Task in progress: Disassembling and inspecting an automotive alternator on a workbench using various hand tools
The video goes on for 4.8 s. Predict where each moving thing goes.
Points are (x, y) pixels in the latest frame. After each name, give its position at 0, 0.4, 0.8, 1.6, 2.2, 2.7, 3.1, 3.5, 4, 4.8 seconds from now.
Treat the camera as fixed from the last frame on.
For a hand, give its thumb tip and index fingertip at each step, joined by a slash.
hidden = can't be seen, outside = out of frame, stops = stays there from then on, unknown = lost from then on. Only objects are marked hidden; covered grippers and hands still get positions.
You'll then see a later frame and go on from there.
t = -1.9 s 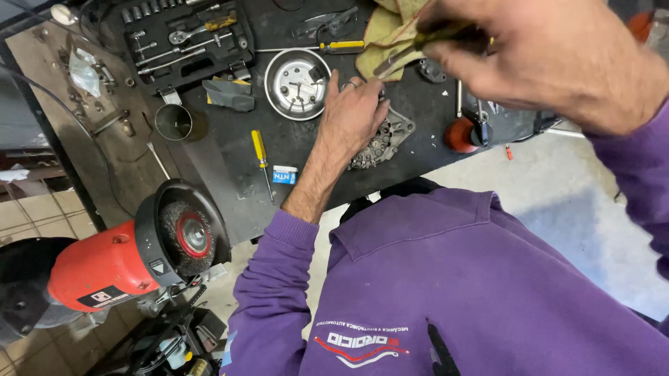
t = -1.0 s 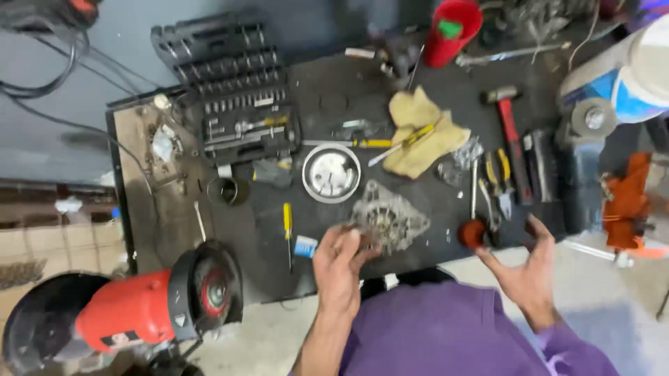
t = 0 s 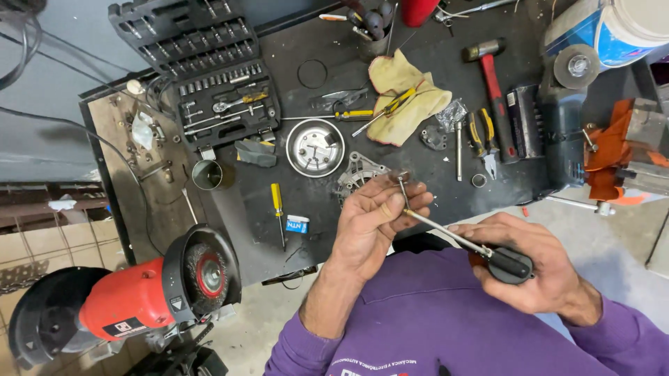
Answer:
orange oil can with long spout: (506, 263) (509, 262) (510, 261) (483, 203) (481, 197) (472, 194) stops
yellow cloth rag: (406, 97) (406, 97) (406, 97) (406, 97) (406, 97) (406, 97) (406, 97) (416, 69) (464, 33) outside
long thin metal bolt: (403, 191) (400, 193) (400, 194) (357, 171) hidden hidden hidden hidden hidden hidden
left hand: (403, 199)/(405, 179) (400, 201)/(404, 183) (400, 204)/(403, 184) (361, 174)/(359, 162) (382, 167)/(384, 158) (385, 172)/(383, 165) (382, 164)/(377, 151) (387, 133)/(375, 118) (491, 107)/(474, 72) outside
right hand: (473, 265)/(462, 237) (476, 265)/(467, 236) (478, 265)/(467, 235) (464, 197)/(487, 176) (465, 193)/(492, 174) (450, 205)/(490, 171) (423, 128)/(423, 113) (438, 58)/(444, 45) (598, 136)/(611, 19) outside

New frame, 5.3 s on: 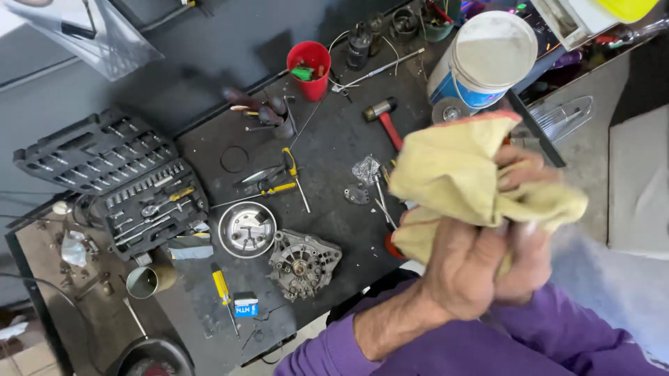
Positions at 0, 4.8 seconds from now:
yellow cloth rag: (470, 188) (351, 137)
left hand: (502, 226)/(523, 207) outside

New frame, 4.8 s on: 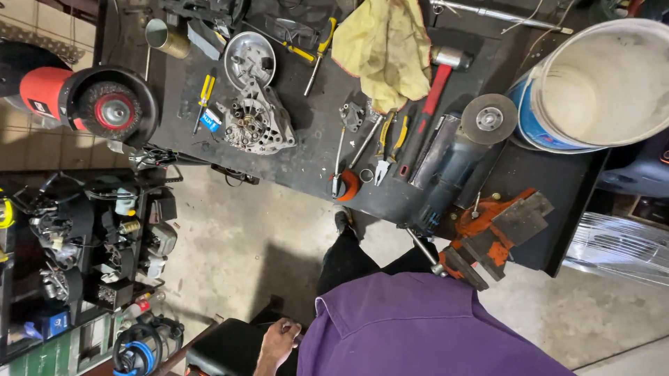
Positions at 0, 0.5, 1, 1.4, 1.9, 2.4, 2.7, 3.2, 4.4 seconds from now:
yellow and black handled nut driver: (321, 53) (321, 53) (321, 53) (321, 53) (321, 53) (313, 72) (271, 30) (180, 72) hidden
left hand: (299, 325)/(298, 328) (243, 241)/(245, 240) (188, 160)/(188, 147) (186, 148)/(188, 133) (153, 146)/(159, 134) (165, 135)/(171, 117) (193, 122)/(191, 97) (207, 103)/(215, 93) (226, 108)/(234, 99)

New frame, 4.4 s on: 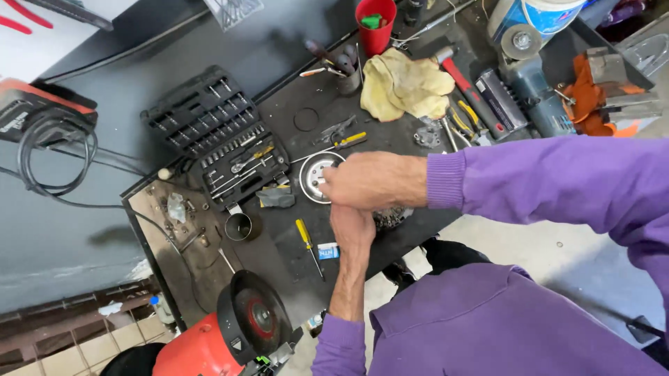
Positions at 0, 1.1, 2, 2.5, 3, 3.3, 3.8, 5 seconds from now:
left hand: (360, 201)/(357, 193) (385, 203)/(356, 191) (382, 204)/(354, 195) (384, 204)/(355, 195) (384, 204)/(357, 196) (385, 204)/(357, 197) (389, 202)/(356, 195) (391, 203)/(356, 195)
right hand: (347, 194)/(341, 192) (373, 187)/(382, 177) (366, 198)/(364, 192) (365, 192)/(363, 187) (363, 204)/(377, 183) (376, 190)/(382, 183) (383, 196)/(390, 185) (374, 199)/(363, 187)

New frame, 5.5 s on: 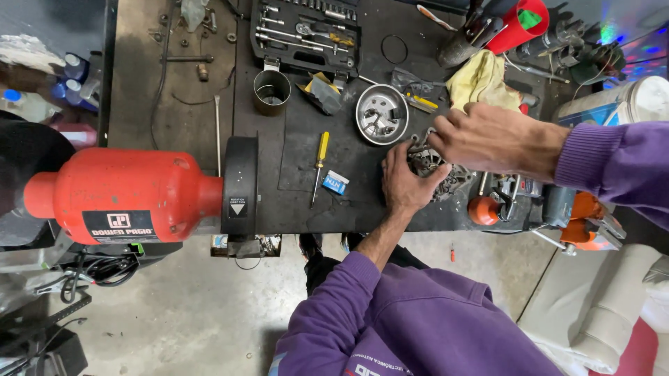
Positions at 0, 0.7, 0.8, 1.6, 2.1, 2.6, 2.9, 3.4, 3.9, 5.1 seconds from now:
right hand: (456, 148)/(460, 140) (452, 154)/(460, 151) (451, 171)/(457, 148) (438, 153)/(470, 150) (451, 149)/(457, 145) (452, 150)/(450, 144) (444, 159)/(456, 143) (450, 147)/(449, 142) (447, 153)/(441, 135) (447, 163)/(448, 166)

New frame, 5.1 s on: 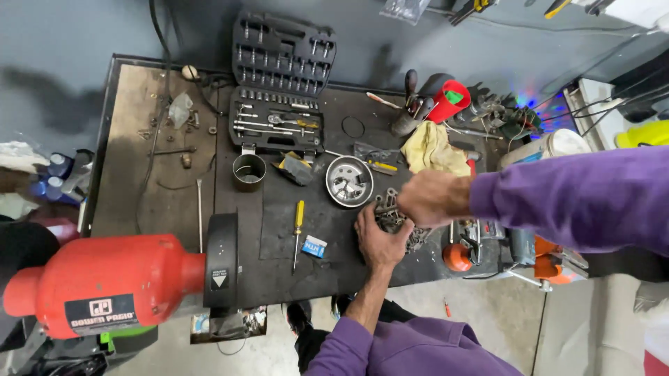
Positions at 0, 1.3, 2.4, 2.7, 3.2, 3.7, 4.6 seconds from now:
left hand: (414, 223)/(379, 201) (414, 222)/(378, 204) (436, 257)/(443, 237) (430, 250)/(434, 239) (428, 242)/(426, 238) (422, 249)/(424, 237) (427, 248)/(419, 242)
right hand: (410, 217)/(413, 219) (409, 220)/(418, 208) (463, 248)/(464, 250) (459, 253)/(453, 251) (466, 253)/(466, 239) (457, 255)/(450, 238) (453, 257)/(448, 243)

